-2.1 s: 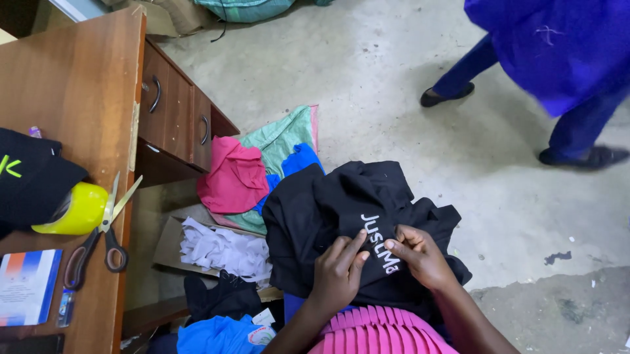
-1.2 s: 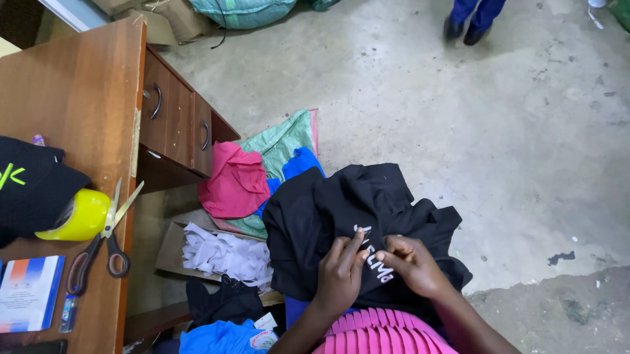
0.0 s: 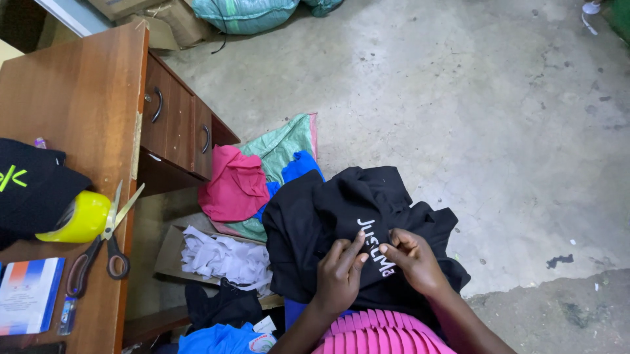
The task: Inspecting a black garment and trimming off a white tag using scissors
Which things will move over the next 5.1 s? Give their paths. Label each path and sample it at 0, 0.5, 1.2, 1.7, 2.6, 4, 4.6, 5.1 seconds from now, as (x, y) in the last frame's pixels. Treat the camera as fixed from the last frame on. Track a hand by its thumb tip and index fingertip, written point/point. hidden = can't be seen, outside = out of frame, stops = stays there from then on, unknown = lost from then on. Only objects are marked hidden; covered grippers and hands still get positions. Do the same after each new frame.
black shirt with white lettering: (356, 234) (356, 234) (356, 234) (355, 234) (354, 233) (354, 234) (355, 236) (379, 194)
left hand: (363, 255)/(362, 232) (363, 256)/(364, 235) (365, 255)/(364, 235) (361, 252)/(361, 233) (361, 251)/(359, 231) (358, 243)/(359, 230) (357, 245)/(352, 225) (337, 260)/(346, 247)
right hand: (379, 247)/(402, 254) (382, 245)/(404, 252) (381, 244)/(403, 253) (379, 243)/(401, 254) (386, 251)/(406, 250) (381, 252)/(401, 251) (382, 245)/(402, 248) (517, 151)/(538, 130)

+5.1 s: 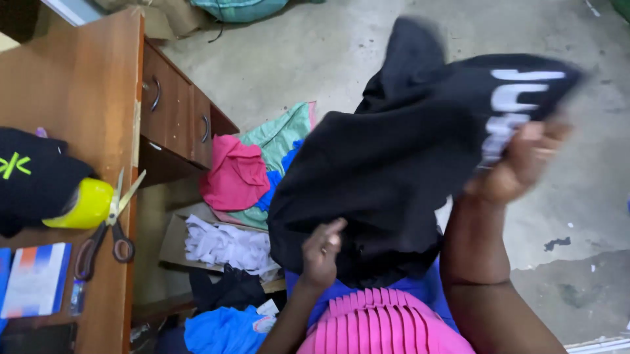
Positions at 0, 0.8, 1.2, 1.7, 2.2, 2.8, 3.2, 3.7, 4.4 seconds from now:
black shirt with white lettering: (379, 172) (338, 180) (357, 191) (348, 200) (352, 208) (350, 216) (353, 213) (340, 213) (347, 205)
white backing tag: hidden (410, 187) (394, 198) (377, 210) (363, 220) hidden hidden hidden hidden
left hand: (338, 239)/(347, 226) (308, 217)/(312, 219) (327, 248)/(342, 244) (310, 287)/(320, 293) (325, 208)/(316, 202) (354, 299)/(359, 299) (353, 227)/(354, 225) (364, 257)/(376, 240) (383, 260)/(399, 258)
right hand: (514, 124)/(535, 103) (424, 144)/(429, 148) (456, 151)/(467, 156) (348, 244)/(365, 249) (340, 276)/(342, 269) (431, 200)/(430, 200) (417, 192)/(413, 179) (370, 194)/(374, 191) (406, 182)/(401, 178)

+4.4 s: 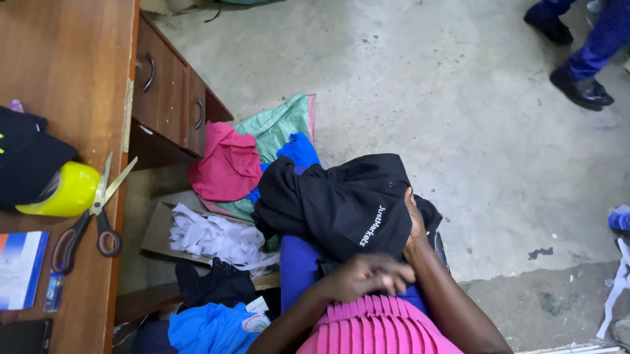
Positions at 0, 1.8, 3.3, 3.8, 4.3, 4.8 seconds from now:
black shirt with white lettering: (346, 208) hidden (359, 238) (361, 234) (359, 246) (343, 234)
white backing tag: hidden hidden (386, 209) (373, 231) (387, 224) (388, 201)
left hand: (391, 274)/(407, 272) (80, 290)/(68, 298) (339, 255)/(312, 224) (350, 245)/(347, 220) (305, 217)/(300, 220) (360, 242)/(366, 234)

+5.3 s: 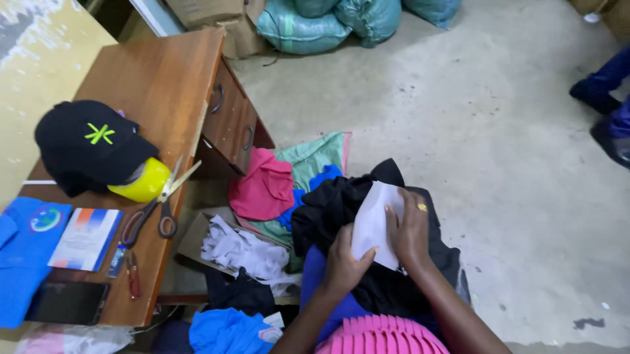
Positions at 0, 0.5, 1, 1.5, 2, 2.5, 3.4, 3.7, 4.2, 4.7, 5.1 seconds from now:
black shirt with white lettering: (369, 241) (363, 227) (370, 234) (369, 237) (369, 236) (368, 230) (363, 227) (361, 225) (364, 229) (369, 230) (368, 234)
large black-handled scissors: (161, 200) (161, 200) (158, 198) (285, 258) (380, 283) (368, 283) (365, 268) (367, 261) (370, 248) (354, 245) (346, 253)
white backing tag: (377, 224) (393, 226) (393, 226) (393, 224) (400, 218) (417, 206) (401, 229) (399, 235) (390, 243) (387, 245) (417, 223)
left hand: (373, 246)/(357, 226) (377, 266)/(378, 257) (160, 218)/(138, 218) (283, 264)/(293, 256) (370, 309)/(374, 308) (347, 318)/(349, 311) (358, 303)/(360, 299) (365, 291)/(364, 290) (368, 279)/(368, 278) (329, 266)/(326, 259) (321, 274)/(320, 267)
right hand: (391, 204)/(400, 189) (383, 234)/(389, 249) (387, 228)/(390, 232) (393, 225)/(386, 224) (401, 215)/(396, 211) (420, 201)/(412, 201) (399, 234)/(393, 230) (394, 242)/(391, 238) (385, 249)/(387, 254) (410, 217)/(391, 223) (411, 213)/(412, 223)

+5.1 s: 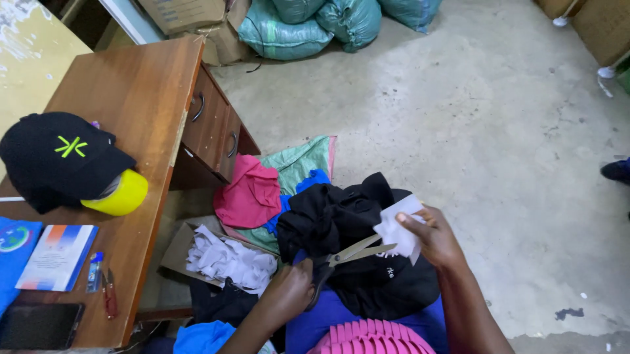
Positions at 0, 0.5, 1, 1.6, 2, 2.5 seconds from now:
large black-handled scissors: (333, 261) (349, 262) (352, 262) (342, 261) (337, 270) (345, 272)
white backing tag: (402, 228) (398, 244) (392, 253) (414, 232) (406, 231) (403, 235)
left hand: (309, 283)/(307, 275) (329, 288)/(327, 283) (330, 287)/(329, 282) (316, 276)/(317, 270) (323, 296)/(321, 288) (329, 298)/(328, 294)
right hand: (396, 217)/(397, 228) (394, 231)/(398, 245) (392, 244)/(389, 248) (415, 220)/(409, 225) (407, 233)/(398, 230) (402, 238)/(392, 236)

